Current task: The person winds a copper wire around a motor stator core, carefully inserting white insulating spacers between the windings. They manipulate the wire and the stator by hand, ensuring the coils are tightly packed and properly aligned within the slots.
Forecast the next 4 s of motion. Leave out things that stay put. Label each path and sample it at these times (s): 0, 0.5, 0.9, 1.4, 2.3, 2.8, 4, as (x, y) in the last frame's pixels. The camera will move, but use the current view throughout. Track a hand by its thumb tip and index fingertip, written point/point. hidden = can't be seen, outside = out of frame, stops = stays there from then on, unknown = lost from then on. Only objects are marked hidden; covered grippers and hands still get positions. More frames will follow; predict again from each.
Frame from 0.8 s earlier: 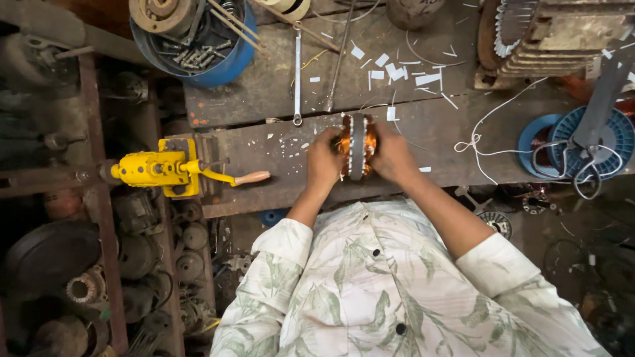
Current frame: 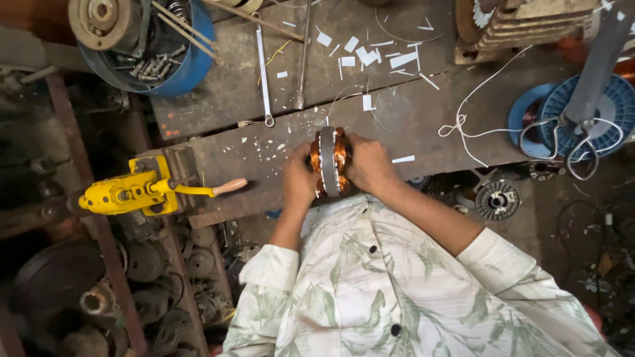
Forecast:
copper-wound motor stator: (329, 162) (327, 164) (325, 164) (321, 164) (318, 162) (318, 158) (315, 156)
right hand: (345, 160)/(345, 142) (345, 162)/(343, 139) (348, 170)/(337, 145) (349, 164)/(350, 154) (344, 160)/(343, 141) (340, 165)/(336, 142) (338, 155)/(336, 142)

